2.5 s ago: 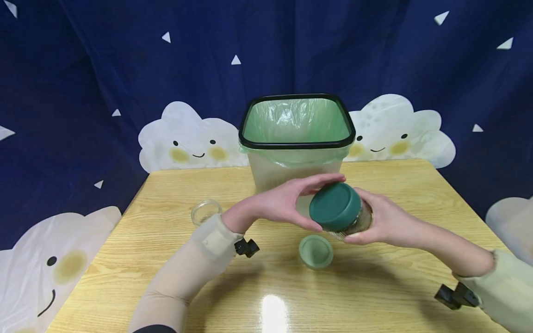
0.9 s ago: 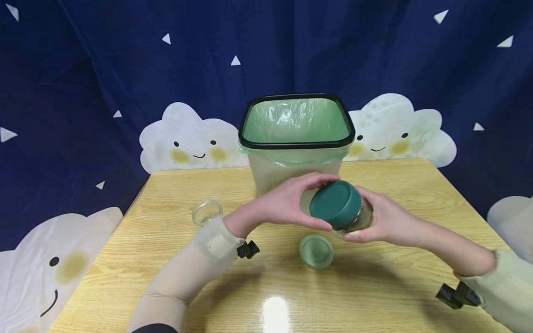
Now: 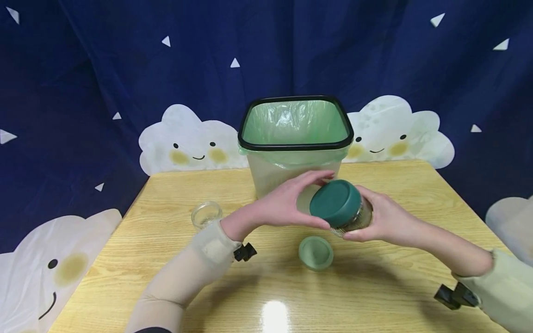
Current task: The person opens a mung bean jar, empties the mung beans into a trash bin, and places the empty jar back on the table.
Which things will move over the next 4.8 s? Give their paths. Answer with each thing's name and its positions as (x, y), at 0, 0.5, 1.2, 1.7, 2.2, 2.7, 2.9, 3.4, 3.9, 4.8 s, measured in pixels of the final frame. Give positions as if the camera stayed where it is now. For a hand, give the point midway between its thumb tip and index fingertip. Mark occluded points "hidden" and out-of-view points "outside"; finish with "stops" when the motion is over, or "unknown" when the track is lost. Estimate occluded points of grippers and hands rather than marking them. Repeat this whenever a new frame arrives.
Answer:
dark green jar lid: (335, 203) (334, 206) (335, 205) (335, 206) (333, 205) (317, 197) (307, 198) (285, 212) (267, 234) (252, 250)
left hand: (335, 199) (334, 203) (338, 204) (335, 204) (335, 203) (321, 195) (312, 197) (291, 211) (273, 235) (258, 250)

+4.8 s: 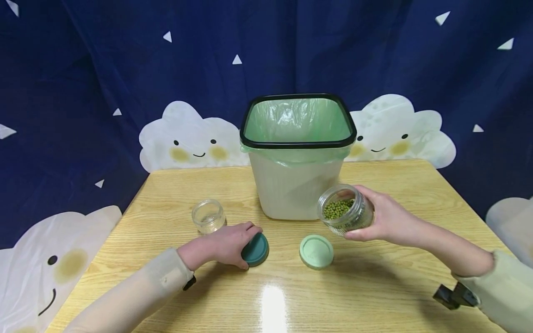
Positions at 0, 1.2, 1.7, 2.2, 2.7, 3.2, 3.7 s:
glass jar of mung beans: (346, 210) (348, 208) (353, 203) (363, 188) (375, 178) (379, 171) (385, 160)
left hand: (258, 248) (258, 223) (240, 173) (240, 127) (265, 117) (273, 119) unknown
right hand: (342, 214) (346, 213) (351, 206) (361, 191) (372, 183) (376, 176) (383, 165)

